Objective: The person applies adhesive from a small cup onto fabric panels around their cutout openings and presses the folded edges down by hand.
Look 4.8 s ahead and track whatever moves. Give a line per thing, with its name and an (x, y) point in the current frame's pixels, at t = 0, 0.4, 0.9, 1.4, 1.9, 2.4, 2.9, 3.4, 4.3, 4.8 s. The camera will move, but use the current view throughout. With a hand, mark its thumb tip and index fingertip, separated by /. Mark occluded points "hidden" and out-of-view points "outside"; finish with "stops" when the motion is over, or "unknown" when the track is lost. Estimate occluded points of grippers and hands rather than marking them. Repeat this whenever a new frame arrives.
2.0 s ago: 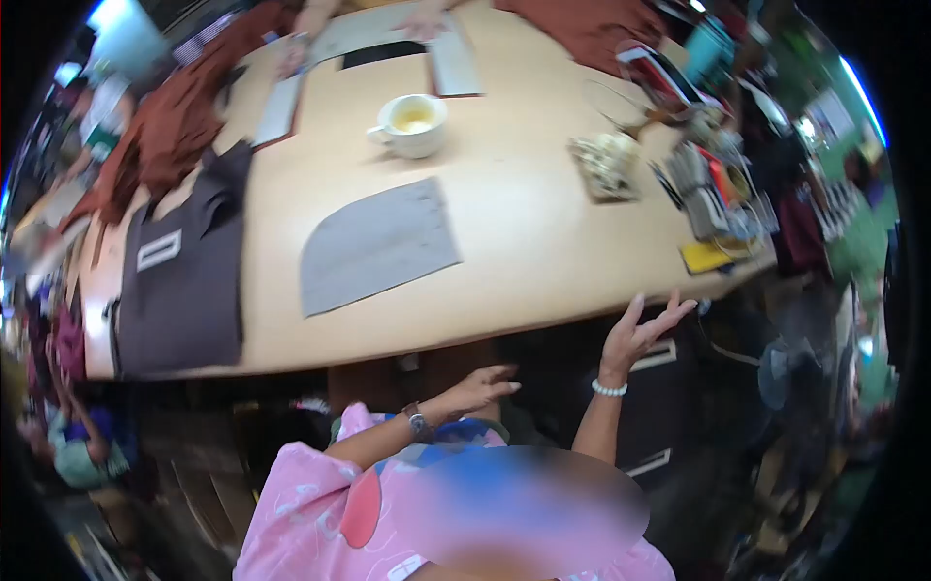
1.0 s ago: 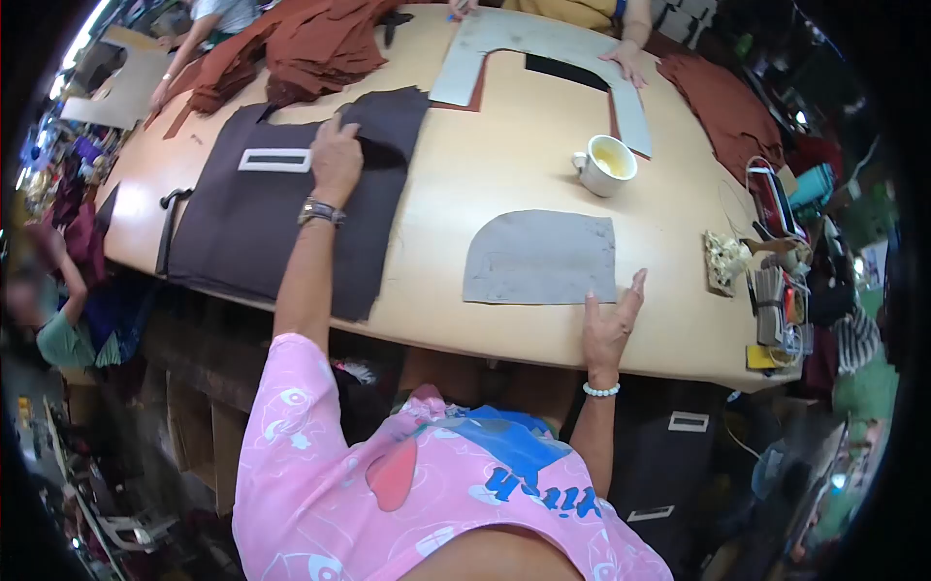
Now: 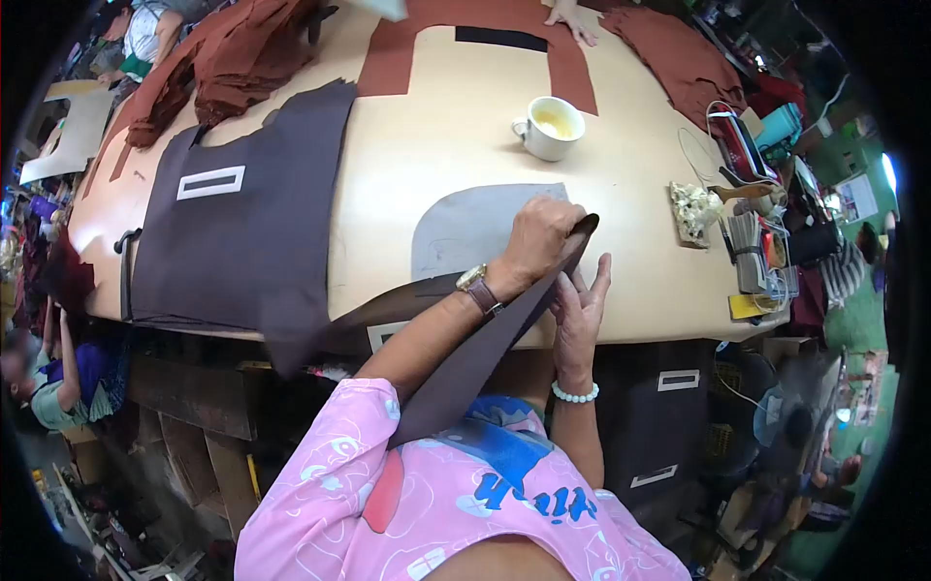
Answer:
dark fabric panel with white rectangular opening: (436, 363) (500, 321) (491, 300) (468, 287) (465, 289) (488, 291) (475, 286) (507, 287) (502, 276) (502, 276)
left hand: (581, 231)/(576, 224) (472, 306)/(468, 267) (440, 247)/(447, 234) (451, 209)/(452, 202) (458, 191)/(455, 187) (456, 190)/(451, 186) (444, 188)/(445, 182) (443, 197)/(434, 186) (695, 218)/(685, 168) (697, 246)/(687, 183)
right hand: (562, 277)/(602, 253) (598, 277)/(628, 254) (635, 233)/(680, 216) (485, 246)/(507, 194) (466, 268)/(472, 214) (586, 298)/(629, 259) (578, 289)/(602, 237) (646, 330)/(698, 326) (699, 253)/(724, 247) (713, 256)/(719, 220)

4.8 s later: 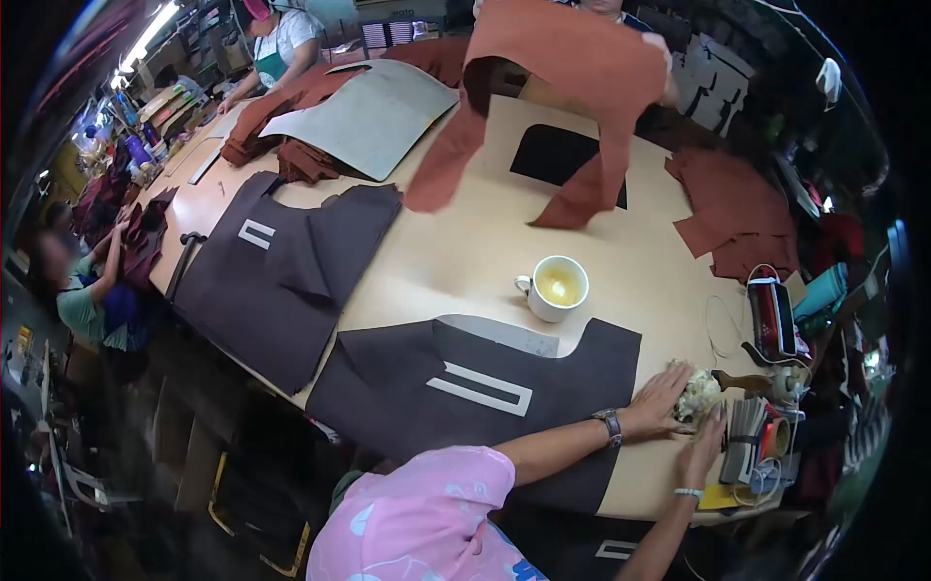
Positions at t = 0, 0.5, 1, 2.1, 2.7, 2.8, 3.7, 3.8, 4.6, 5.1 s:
right hand: (699, 440)/(718, 404) (685, 444)/(690, 420) (683, 442)/(686, 412) (661, 418)/(699, 412) (672, 427)/(691, 420) (685, 437)/(709, 427) (673, 436)/(694, 415) (668, 441)/(689, 416) (715, 438)/(707, 417) (665, 428)/(707, 426)

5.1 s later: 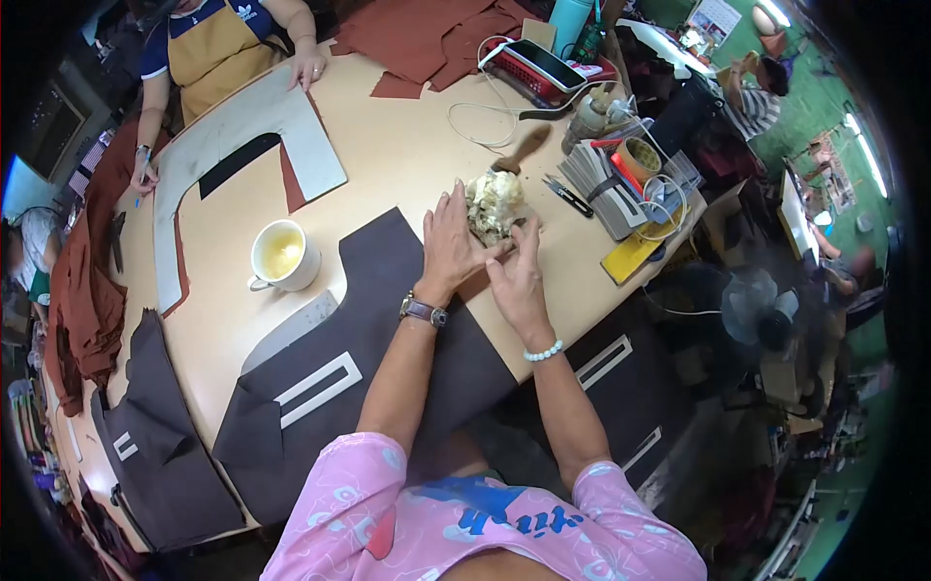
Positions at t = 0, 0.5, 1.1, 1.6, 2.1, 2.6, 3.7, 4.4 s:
left hand: (506, 248)/(456, 184) (499, 239)/(454, 177) (495, 234)/(449, 181) stops
right hand: (497, 259)/(539, 218) (533, 228)/(546, 184) (529, 233)/(534, 198) (522, 235)/(526, 212) (523, 240)/(525, 215) (521, 238)/(526, 215) (517, 240)/(526, 212) (523, 243)/(537, 200)

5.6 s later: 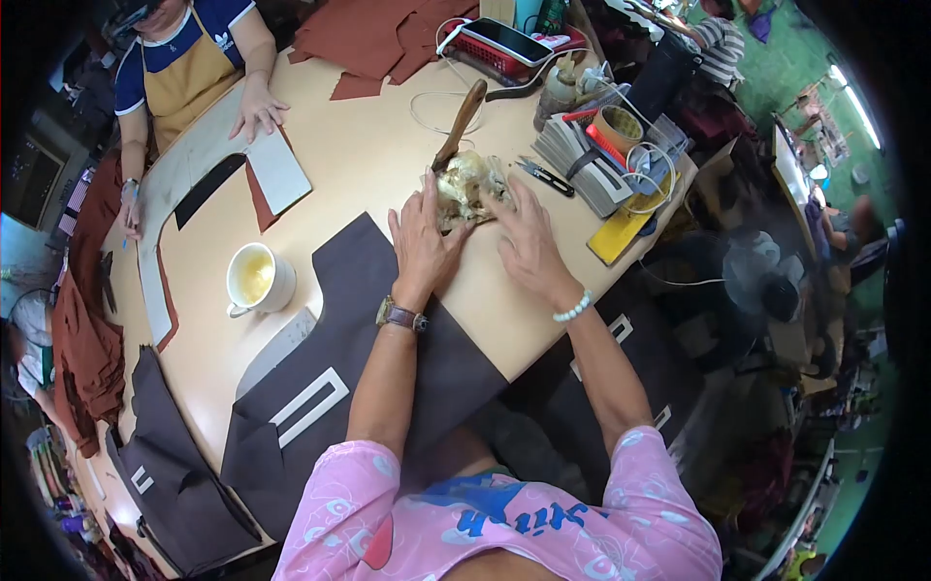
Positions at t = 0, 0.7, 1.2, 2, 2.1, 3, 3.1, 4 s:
left hand: (467, 226)/(429, 173) (463, 226)/(428, 172) (466, 225)/(424, 172) (466, 225)/(427, 170) (467, 225)/(427, 171) (367, 341)/(290, 282) (303, 404)/(245, 370) (220, 406)/(216, 391)
right hand: (494, 237)/(486, 190) (485, 228)/(488, 199) (512, 193)/(503, 170) (514, 239)/(504, 208) (516, 238)/(499, 204) (416, 360)/(423, 309) (414, 358)/(420, 307) (257, 324)/(256, 271)

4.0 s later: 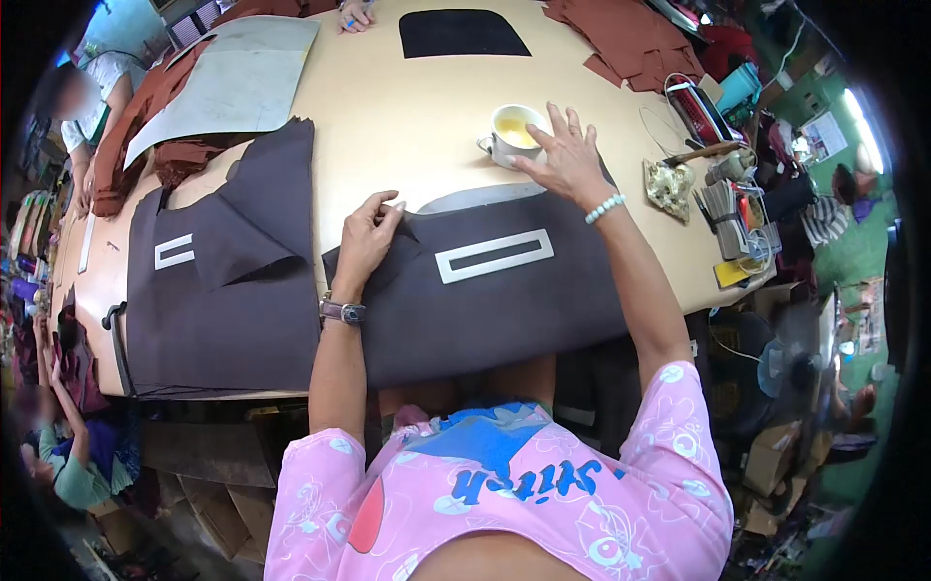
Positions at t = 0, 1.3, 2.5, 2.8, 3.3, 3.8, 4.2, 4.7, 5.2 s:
right hand: (514, 163)/(531, 128) (572, 33)/(583, 47) (563, 272)/(535, 245) (561, 265)/(551, 231) (557, 261)/(550, 228) (554, 267)/(544, 230) (527, 272)/(512, 236) (494, 282)/(479, 244) (459, 300)/(465, 275)

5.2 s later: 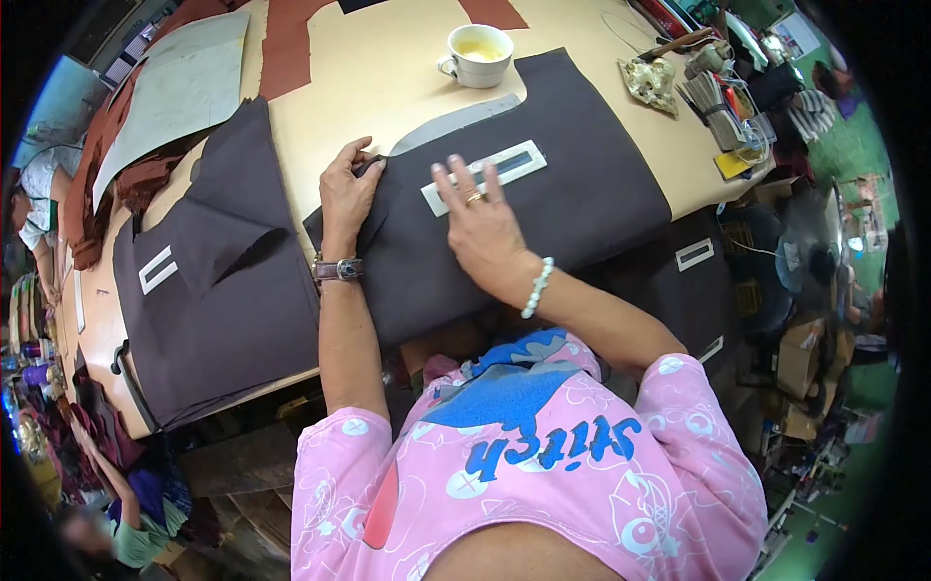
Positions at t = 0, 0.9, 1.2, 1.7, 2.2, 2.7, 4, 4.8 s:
dark fabric panel with white rectangular opening: (492, 215) (487, 215) (486, 216) (487, 216) (491, 218) (488, 217) (479, 213) (676, 288)
left hand: (380, 163)/(369, 141) (379, 163)/(368, 142) (379, 162)/(368, 141) (379, 163)/(368, 141) (381, 162)/(370, 141) (381, 162)/(369, 140) (323, 183)/(319, 175) (617, 281)/(616, 269)
right hand: (456, 230)/(457, 203) (493, 203)/(469, 165) (471, 213)/(443, 176) (508, 212)/(456, 186) (510, 201)/(490, 166) (512, 206)/(493, 166) (586, 107)/(599, 81) (741, 320)/(756, 312)

